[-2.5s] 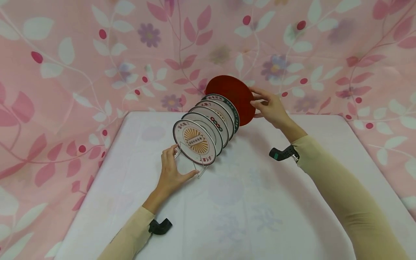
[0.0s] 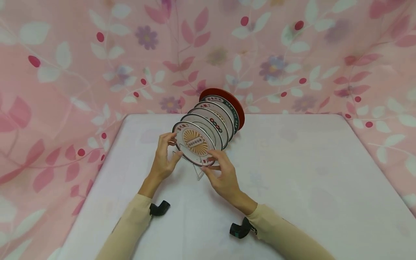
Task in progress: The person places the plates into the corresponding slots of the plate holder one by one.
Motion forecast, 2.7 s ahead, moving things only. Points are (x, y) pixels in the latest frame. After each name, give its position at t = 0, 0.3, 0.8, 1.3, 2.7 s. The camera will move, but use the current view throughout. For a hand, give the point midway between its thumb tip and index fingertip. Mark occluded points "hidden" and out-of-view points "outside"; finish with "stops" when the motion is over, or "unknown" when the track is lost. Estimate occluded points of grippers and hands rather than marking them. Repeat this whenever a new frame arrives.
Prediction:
wire plate holder with white patterned plates: (205, 133) (205, 133) (206, 133) (208, 134) (221, 139)
left hand: (177, 142) (180, 144) (182, 147) (187, 151) (216, 169)
right hand: (202, 161) (193, 160) (191, 158) (197, 161) (235, 170)

